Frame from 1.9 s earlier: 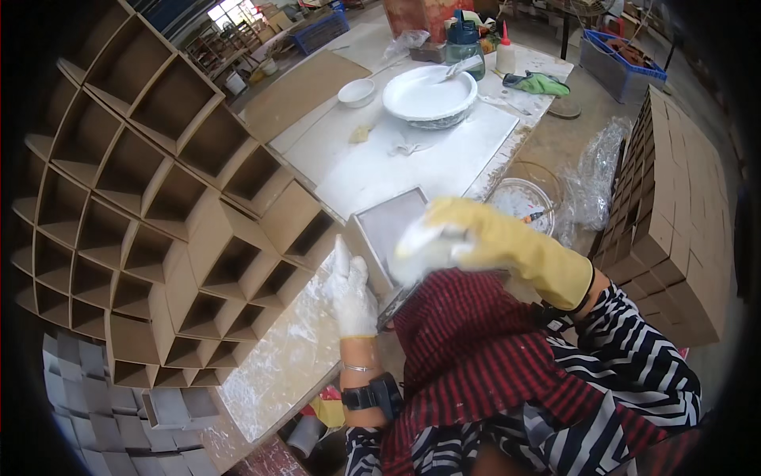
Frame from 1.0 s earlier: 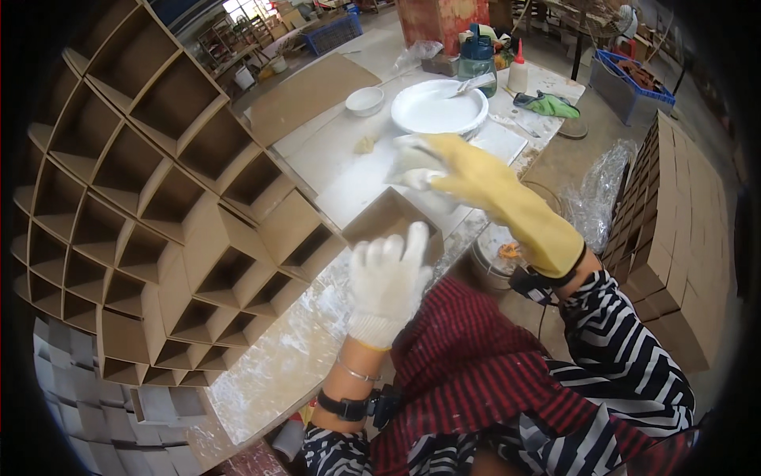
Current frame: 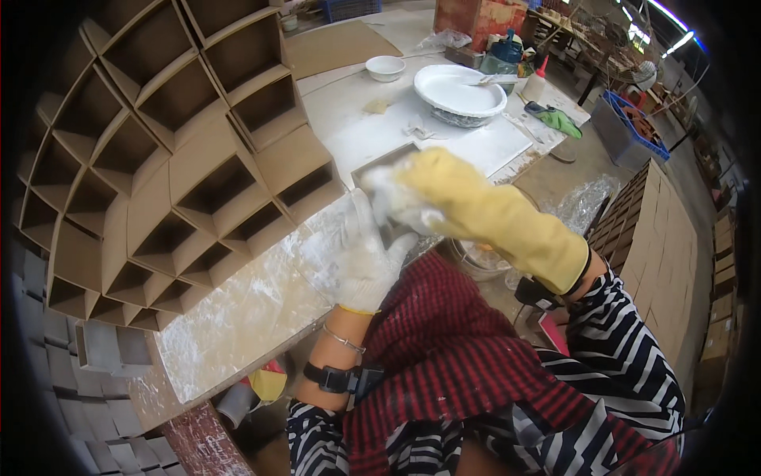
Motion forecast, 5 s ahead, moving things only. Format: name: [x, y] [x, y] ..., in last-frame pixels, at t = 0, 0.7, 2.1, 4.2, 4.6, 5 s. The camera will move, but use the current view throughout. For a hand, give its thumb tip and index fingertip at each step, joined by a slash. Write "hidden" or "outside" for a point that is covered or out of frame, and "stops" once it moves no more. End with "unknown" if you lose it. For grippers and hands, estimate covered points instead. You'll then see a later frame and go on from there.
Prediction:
small open-top fiberboard box: [390, 190] [399, 205] [400, 188] [331, 212] [326, 205] [343, 260]
white paint-soaked sponge: [396, 198] [359, 169] [434, 195] [344, 262] [335, 264] [331, 228]
left hand: [409, 236]/[359, 192] [407, 240]/[362, 202] [397, 236]/[389, 201] [338, 230]/[336, 226] [336, 217]/[327, 200] [293, 224]/[307, 203]
right hand: [420, 215]/[393, 198] [358, 189]/[340, 163] [440, 205]/[426, 190] [367, 279]/[334, 240] [364, 251]/[327, 213] [338, 234]/[305, 203]

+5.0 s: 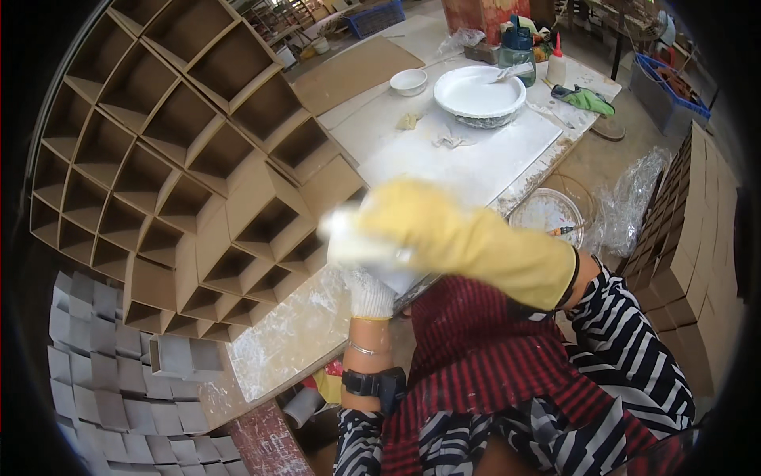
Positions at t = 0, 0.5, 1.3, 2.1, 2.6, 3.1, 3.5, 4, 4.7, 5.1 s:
small open-top fiberboard box: [395, 268] [390, 244] [378, 232] [362, 229] [365, 238] [385, 246] [397, 261] [385, 240] [424, 250] [399, 250]
white paint-soaked sponge: [360, 243] [349, 267] [449, 173] [415, 183] [390, 217] [397, 239] [391, 245] [392, 281] [383, 178] [424, 253]
left hand: [347, 239]/[359, 218] [374, 241]/[379, 225] [338, 239]/[355, 212] [329, 241]/[346, 214] [329, 234]/[357, 208] [339, 237]/[369, 215] [350, 241]/[374, 225] [388, 248]/[400, 221] [383, 243]/[396, 226] [368, 239]/[388, 223]
right hand: [368, 246]/[335, 225] [372, 262]/[334, 236] [452, 180]/[447, 140] [417, 202]/[400, 152] [398, 224]/[367, 191] [412, 222]/[372, 200] [408, 238]/[362, 224] [404, 261]/[360, 259] [398, 204]/[355, 188] [441, 243]/[391, 236]

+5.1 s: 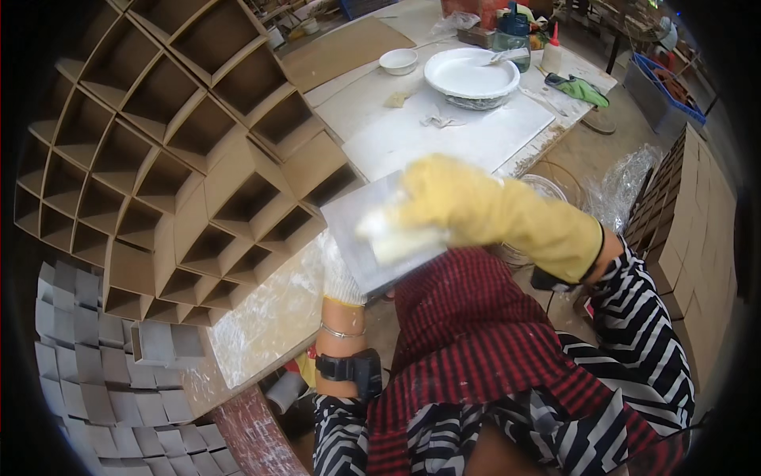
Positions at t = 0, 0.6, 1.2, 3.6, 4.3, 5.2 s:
small open-top fiberboard box: [378, 234] [384, 235] [354, 225] [400, 237] [365, 238] [364, 235]
white paint-soaked sponge: [404, 238] [415, 130] [386, 177] [353, 208] [400, 202] [416, 253]
left hand: [345, 223]/[367, 206] [357, 238]/[357, 218] [337, 221]/[345, 200] [342, 215]/[365, 199] [311, 213]/[340, 190] [351, 233]/[362, 214]
right hand: [422, 227]/[368, 220] [407, 148]/[387, 93] [406, 200]/[365, 154] [365, 218]/[322, 204] [389, 208]/[350, 188] [424, 231]/[378, 230]

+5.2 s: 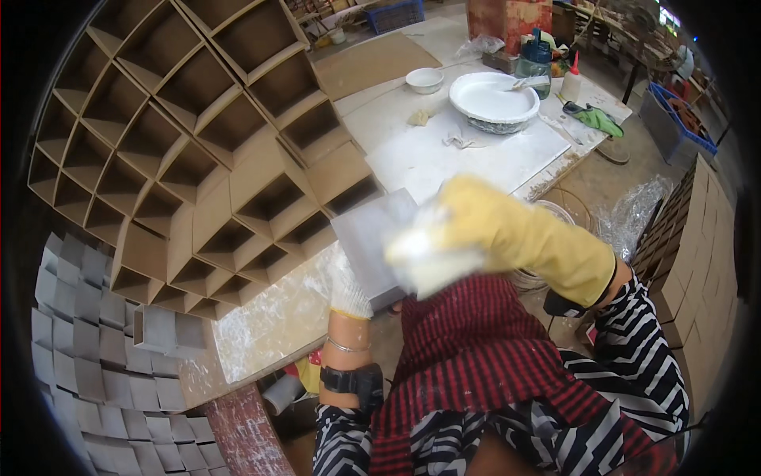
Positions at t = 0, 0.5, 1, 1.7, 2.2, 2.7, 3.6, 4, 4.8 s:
small open-top fiberboard box: [380, 244] [388, 235] [410, 248] [403, 246] [385, 218] [380, 221] [409, 245] [416, 256] [394, 230]
white paint-soaked sponge: [435, 262] [403, 276] [414, 173] [422, 195] [404, 252] [404, 269] [395, 202] [389, 225] [404, 302]
left hand: [368, 241]/[380, 224] [386, 242]/[399, 222] [364, 242]/[381, 228] [371, 237]/[389, 214] [355, 227]/[377, 220] [365, 224]/[380, 212] [353, 223]/[386, 209] [380, 236]/[400, 222] [373, 234]/[399, 222]
right hand: [443, 242]/[402, 236] [414, 248]/[367, 244] [430, 167]/[392, 141] [432, 213]/[389, 161] [423, 262]/[395, 225] [422, 263]/[396, 239] [415, 206]/[381, 173] [405, 238]/[372, 217] [417, 282]/[376, 273]

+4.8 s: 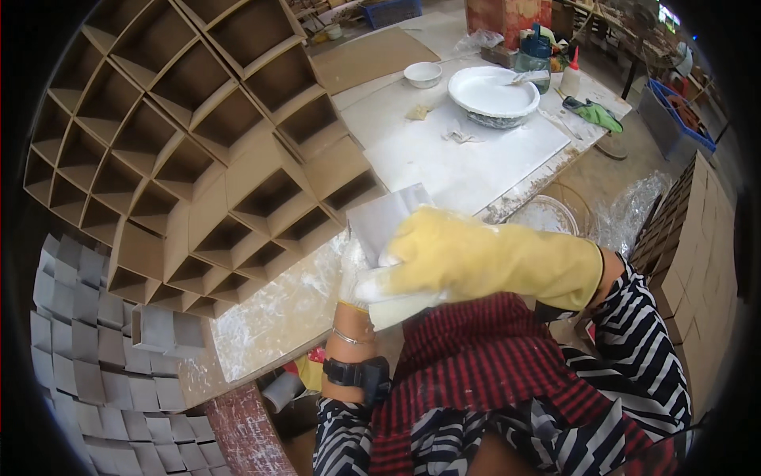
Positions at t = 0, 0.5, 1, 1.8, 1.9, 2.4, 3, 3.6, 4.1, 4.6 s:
small open-top fiberboard box: [390, 228] [382, 232] [379, 242] [387, 233] [383, 242] [378, 229] [404, 248] [381, 246] [377, 255] [366, 259]
white paint-soaked sponge: [402, 302] [413, 285] [423, 287] [425, 165] [415, 181] [394, 275] [401, 218] [424, 239] [430, 149] [431, 167]
left hand: [369, 233]/[395, 220] [381, 236]/[396, 226] [348, 240]/[374, 220] [364, 242]/[371, 221] [371, 251]/[369, 231] [389, 243]/[402, 225] [371, 239]/[379, 222] [355, 246]/[372, 227] [356, 259]/[356, 236] [365, 279]/[363, 250]
right hand: [415, 282]/[372, 274] [418, 269]/[382, 261] [435, 266]/[392, 261] [441, 158]/[408, 129] [428, 178]/[392, 143] [406, 258]/[356, 261] [415, 221]/[382, 214] [439, 237]/[381, 211] [433, 158]/[420, 111] [445, 195]/[421, 139]

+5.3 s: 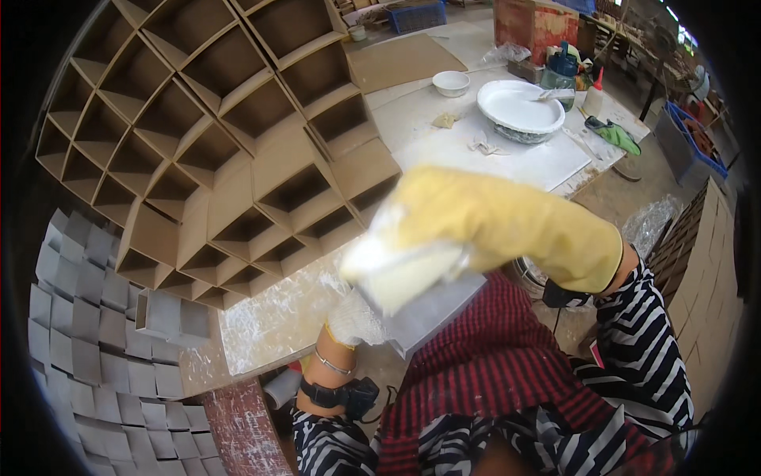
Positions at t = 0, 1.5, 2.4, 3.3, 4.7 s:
small open-top fiberboard box: [426, 297] [403, 266] [367, 283] [189, 384] hidden
white paint-soaked sponge: [407, 269] [417, 196] [450, 202] [432, 228] [455, 214]
left hand: [376, 295]/[392, 276] [380, 278]/[377, 249] [382, 322]/[388, 295] [163, 375]/[174, 366] [141, 250]/[141, 245]
right hand: [431, 271]/[369, 256] [437, 206]/[401, 163] [451, 224]/[446, 160] [430, 234]/[427, 192] [460, 215]/[460, 190]

